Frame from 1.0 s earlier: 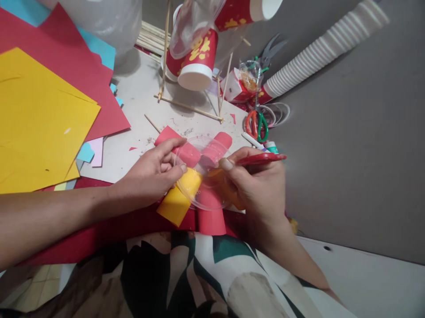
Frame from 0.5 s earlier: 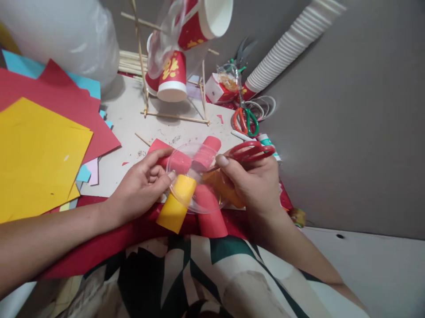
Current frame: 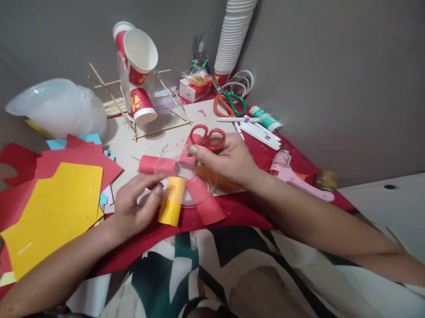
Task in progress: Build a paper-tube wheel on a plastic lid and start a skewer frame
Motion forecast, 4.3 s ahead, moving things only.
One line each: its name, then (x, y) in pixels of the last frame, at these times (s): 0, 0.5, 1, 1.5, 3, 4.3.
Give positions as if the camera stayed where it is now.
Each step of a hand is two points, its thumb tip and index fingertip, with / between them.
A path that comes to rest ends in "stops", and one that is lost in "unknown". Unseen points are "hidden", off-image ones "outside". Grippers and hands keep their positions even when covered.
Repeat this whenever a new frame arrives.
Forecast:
red-handled scissors: (205, 146) (205, 147) (202, 147) (197, 149) (188, 153) (182, 153)
left hand: (158, 190)/(164, 177) (193, 201)/(190, 191) (193, 195)/(191, 189) (191, 197)/(194, 188) (190, 195)/(193, 189) (187, 143)/(177, 152)
right hand: (188, 149)/(210, 165) (193, 148)/(209, 160) (191, 148)/(208, 159) (188, 152)/(204, 162) (180, 157)/(197, 166) (188, 181)/(183, 158)

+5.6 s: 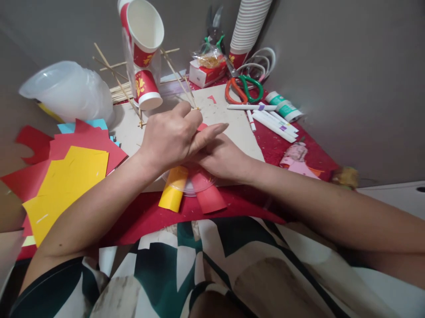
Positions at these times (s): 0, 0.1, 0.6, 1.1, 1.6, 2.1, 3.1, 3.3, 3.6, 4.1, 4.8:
red-handled scissors: hidden hidden (199, 143) (202, 140) (199, 146) (198, 143) (224, 116) (232, 109) (248, 102) (234, 122) (225, 122)
clear plastic lid with red and yellow paper tubes: (189, 168) (188, 168) (180, 168) (184, 165) (182, 166) (183, 167) (179, 163) (174, 157) (175, 155) (183, 166) (187, 165)
left hand: (224, 129)/(195, 133) (220, 128)/(196, 128) (153, 167)/(148, 160) (173, 165)/(165, 149) (174, 166)/(169, 153) (176, 168)/(171, 154) (169, 164)/(163, 150) (161, 160)/(155, 146) (159, 158)/(150, 145) (160, 164)/(159, 156) (203, 220)/(206, 181)
right hand: (185, 154)/(184, 155) (186, 153)/(184, 156) (187, 154)/(184, 155) (190, 153)/(190, 157) (191, 158)/(189, 160) (191, 156)/(191, 159) (205, 128)/(206, 130) (209, 120)/(211, 122) (218, 110)/(220, 108) (204, 127)/(202, 127) (203, 124)/(205, 132)

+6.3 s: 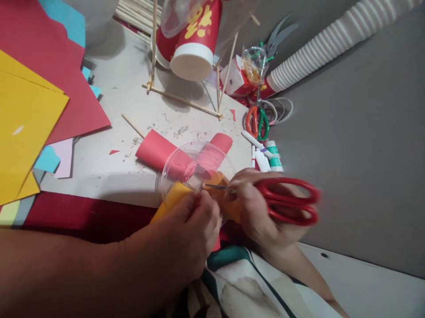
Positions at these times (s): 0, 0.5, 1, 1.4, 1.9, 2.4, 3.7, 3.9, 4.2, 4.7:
red-handled scissors: (264, 193) (257, 191) (248, 185) (253, 180) (246, 173) (239, 182) (249, 187) (220, 190) (244, 191) (220, 190)
right hand: (240, 184)/(233, 192) (229, 184)/(227, 190) (218, 194)/(216, 200) (228, 172)/(228, 200) (210, 191)/(219, 193) (265, 169)/(223, 189) (229, 191)/(238, 203) (232, 197)/(249, 214) (224, 193)/(243, 209) (232, 196)/(243, 207)

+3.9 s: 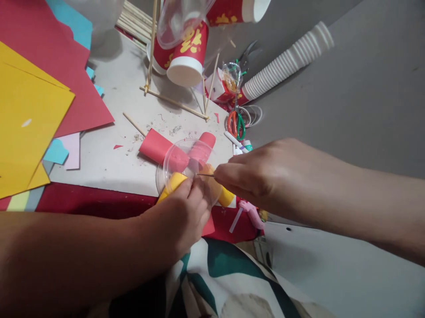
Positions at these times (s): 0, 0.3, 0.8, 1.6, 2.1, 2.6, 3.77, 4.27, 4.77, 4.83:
red-handled scissors: (214, 176) (233, 173) (214, 175) (232, 175) (232, 170) (214, 175) (210, 175) (233, 172) (212, 176) (211, 175)
right hand: (223, 180)/(237, 192) (218, 176)/(232, 188) (224, 178)/(232, 187) (217, 177)/(226, 185) (216, 177)/(226, 187) (226, 182)/(229, 189) (225, 182)/(235, 192) (211, 173)/(230, 184) (227, 179)/(235, 188) (228, 180)/(236, 190)

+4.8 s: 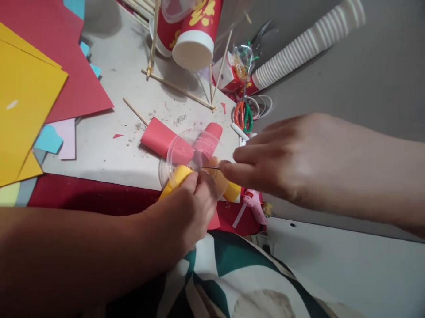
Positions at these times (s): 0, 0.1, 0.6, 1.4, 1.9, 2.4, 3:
red-handled scissors: (218, 169) (217, 169) (237, 166) (242, 167) (248, 162) (227, 172) (240, 159)
right hand: (236, 172)/(244, 183) (237, 174)/(245, 185) (219, 164)/(241, 178) (223, 173)/(232, 180) (231, 165)/(225, 165) (239, 180)/(238, 187) (223, 166)/(231, 168)

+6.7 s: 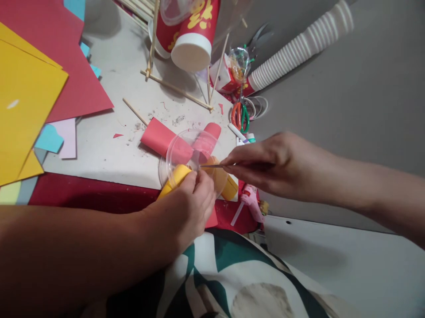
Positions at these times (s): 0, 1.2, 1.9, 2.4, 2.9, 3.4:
red-handled scissors: hidden (307, 144) (310, 143) (313, 151) (301, 156) (309, 163)
clear plastic lid with red and yellow paper tubes: (194, 165) (189, 162) (216, 159) (214, 159) stops
left hand: (202, 215)/(213, 191) (205, 220)/(218, 187) (255, 151)/(272, 134) (212, 106)/(206, 105) (237, 249)/(249, 226) (210, 214)/(224, 188)

